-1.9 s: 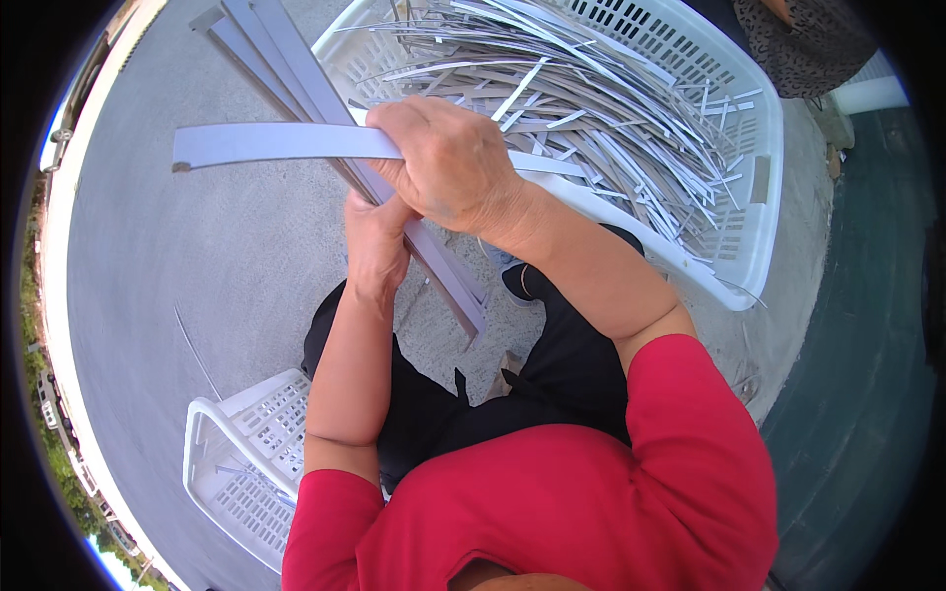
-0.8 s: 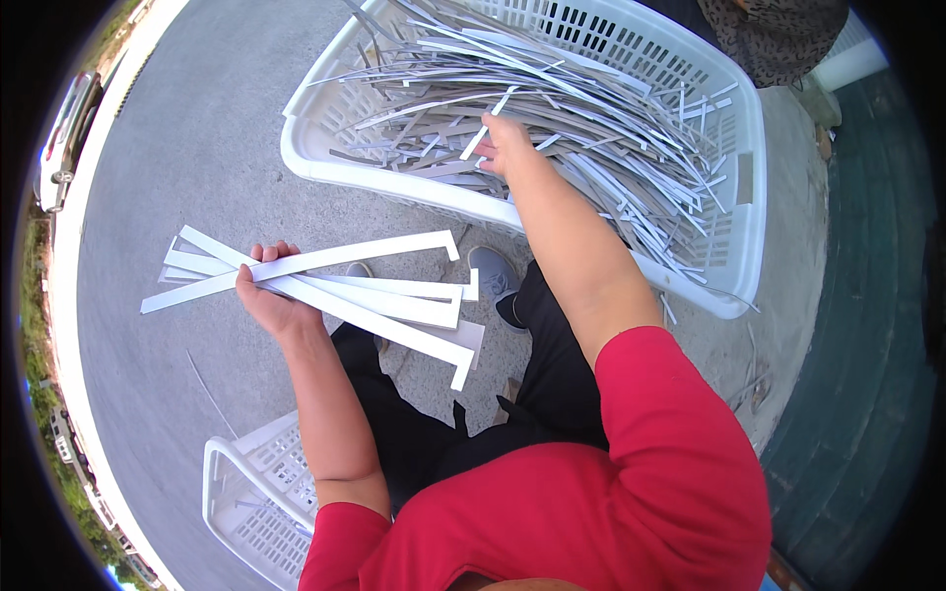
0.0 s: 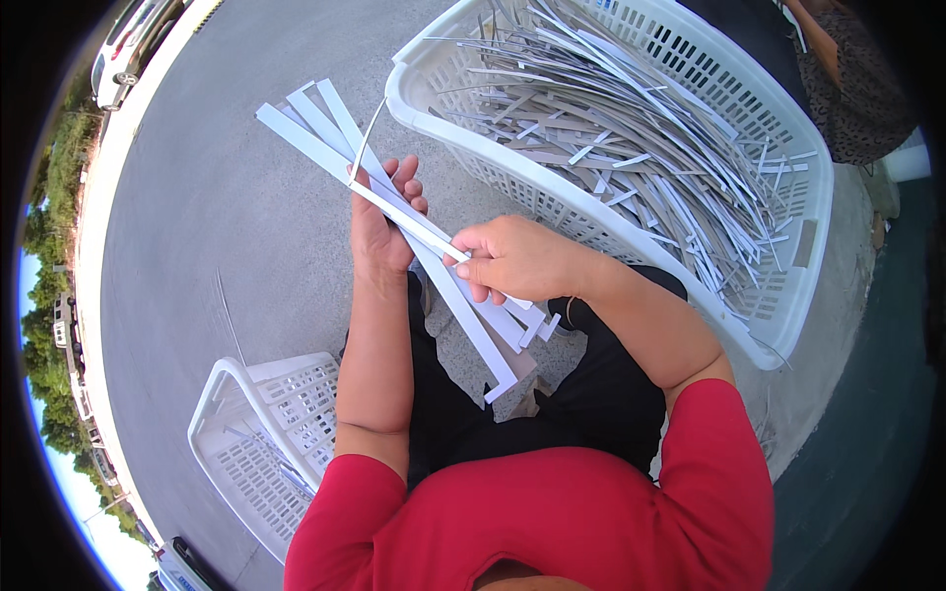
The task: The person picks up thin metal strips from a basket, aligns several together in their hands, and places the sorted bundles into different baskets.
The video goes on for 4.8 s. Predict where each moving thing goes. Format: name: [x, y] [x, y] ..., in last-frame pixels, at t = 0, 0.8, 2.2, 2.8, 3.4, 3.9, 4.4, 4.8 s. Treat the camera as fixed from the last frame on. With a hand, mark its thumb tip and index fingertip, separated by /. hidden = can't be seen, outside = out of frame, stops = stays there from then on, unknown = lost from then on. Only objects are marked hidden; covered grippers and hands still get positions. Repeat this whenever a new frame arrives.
bundle of wide L-ended metal strips: [406, 229] [406, 230] [418, 223] [403, 221] [399, 213] [408, 227] [414, 222] [379, 263]
narrow bent metal strip: [396, 216] [418, 208] [442, 210] [435, 207] [452, 208] [465, 210] [466, 222] [443, 264]
gray L-ended metal strip: hidden hidden [542, 87] [439, 173] [419, 199] [415, 230] [416, 215] [380, 256]
left hand: [355, 166]/[393, 164] [340, 172]/[349, 177] [391, 161]/[394, 166] [369, 165]/[374, 172] [370, 162]/[368, 161] [360, 164]/[364, 172] [382, 168]/[387, 175] [353, 233]/[369, 243]
right hand: [468, 269]/[459, 272] [616, 158]/[624, 169] [556, 111]/[574, 116] [516, 194]/[519, 174] [493, 230]/[504, 209] [615, 191]/[610, 175] [599, 194]/[595, 190] [603, 164]/[594, 177]

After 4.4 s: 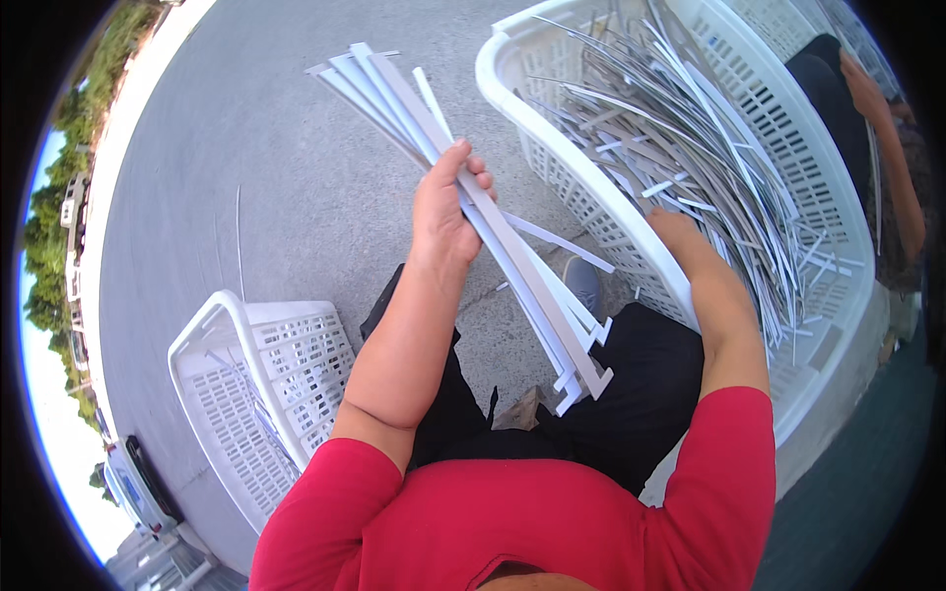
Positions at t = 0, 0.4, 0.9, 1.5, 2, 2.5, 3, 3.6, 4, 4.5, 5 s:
bundle of wide L-ended metal strips: [480, 214] [425, 243] [304, 344] [293, 418] [278, 442] [308, 447] [307, 451] [321, 441] [287, 458] [298, 452] [265, 471]
narrow bent metal strip: [535, 232] [494, 269] [361, 318] [343, 396] [326, 422] [343, 408] [346, 411] [357, 402] [359, 408] [363, 417] [450, 383]
gray L-ended metal strip: [485, 207] [429, 237] [311, 332] [298, 402] [283, 425] [315, 427] [317, 433] [328, 424] hidden hidden hidden
long pale L-ended metal strip: hidden hidden hidden [723, 264] [797, 387] [823, 208] [841, 126] [631, 101] [292, 421] [303, 417] [259, 448]
left hand: [464, 144]/[466, 152] [407, 202]/[422, 218] [283, 313]/[293, 313] [262, 390]/[271, 387] [252, 416]/[255, 407] [268, 417]/[272, 411] [269, 426]/[274, 421] [285, 417]/[289, 414] [277, 433]/[273, 415] [282, 430]/[275, 412] [238, 479]/[231, 468]
right hand: [655, 235]/[652, 228] [675, 212]/[660, 219] [729, 214]/[732, 207] [754, 282]/[752, 280] [882, 433]/[876, 406] unknown

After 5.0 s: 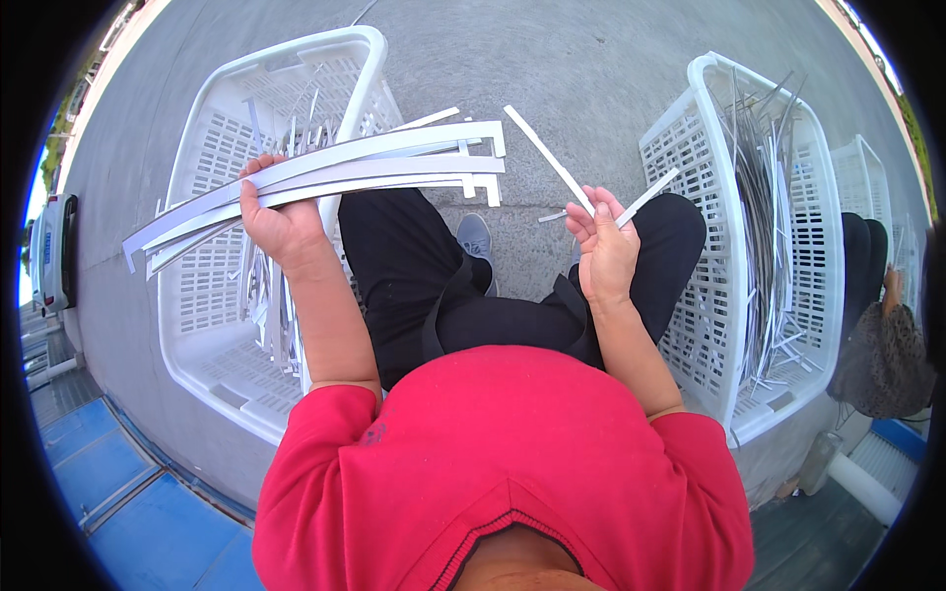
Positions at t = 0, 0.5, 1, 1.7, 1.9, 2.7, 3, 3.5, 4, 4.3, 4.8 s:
bundle of wide L-ended metal strips: [318, 177] [211, 302] [123, 359] [303, 199] stops
narrow bent metal strip: [587, 207] [326, 113] hidden hidden hidden hidden hidden hidden hidden hidden hidden
long pale L-ended metal strip: [310, 163] [205, 291] [123, 350] hidden hidden hidden hidden hidden hidden hidden hidden
left hand: [248, 185]/[251, 166] [164, 317]/[163, 307] [111, 345]/[110, 341] [294, 203]/[268, 186] [321, 182]/[300, 164] [399, 142]/[414, 133] [404, 145]/[415, 137] [410, 152]/[416, 143] [413, 157]/[418, 148] stops
right hand: [606, 203]/[595, 189] [320, 143]/[341, 89] [571, 148]/[569, 143] [601, 167]/[596, 158] [664, 178]/[663, 166] [717, 309]/[735, 315] [719, 306]/[726, 313] [748, 306]/[752, 302] [712, 292]/[704, 294] [725, 303]/[724, 301] [807, 332]/[808, 338]

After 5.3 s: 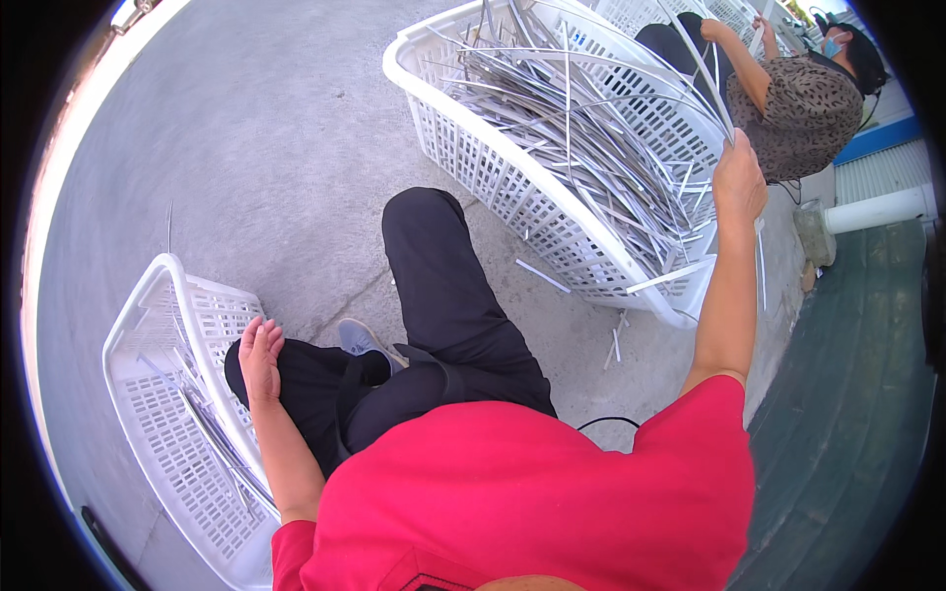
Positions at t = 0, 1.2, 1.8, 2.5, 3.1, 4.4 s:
bundle of long thin metal strips: [712, 92] [160, 272] [214, 391] [218, 398] [228, 390] [202, 421]
left hand: [258, 328]/[259, 317] [226, 351]/[218, 314] [191, 401]/[191, 388] [193, 403]/[194, 392] [183, 419]/[187, 413] [192, 423]/[206, 408]
right hand: [728, 143]/[735, 135] [288, 270]/[291, 257] [292, 331]/[262, 309] [309, 341]/[289, 320] [331, 305]/[323, 301] [305, 381]/[300, 357]

